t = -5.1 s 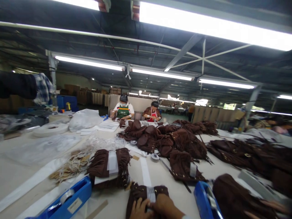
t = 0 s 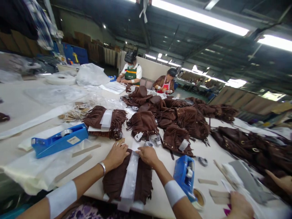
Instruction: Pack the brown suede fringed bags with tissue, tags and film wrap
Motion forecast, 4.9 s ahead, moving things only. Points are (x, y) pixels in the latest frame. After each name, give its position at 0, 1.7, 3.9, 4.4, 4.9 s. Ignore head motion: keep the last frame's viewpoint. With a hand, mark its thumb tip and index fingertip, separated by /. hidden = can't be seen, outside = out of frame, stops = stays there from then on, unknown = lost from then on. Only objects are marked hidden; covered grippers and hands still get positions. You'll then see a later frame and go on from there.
brown fringed bag with white wrap band: (129, 176) (129, 171) (109, 110) (103, 118) (104, 119)
left hand: (129, 152)/(129, 148) (107, 172)/(101, 167) (99, 116)/(99, 117) unknown
right hand: (137, 151)/(138, 151) (135, 160)/(134, 156) (112, 95)/(115, 100) (106, 105)/(106, 108) (102, 104)/(106, 109)

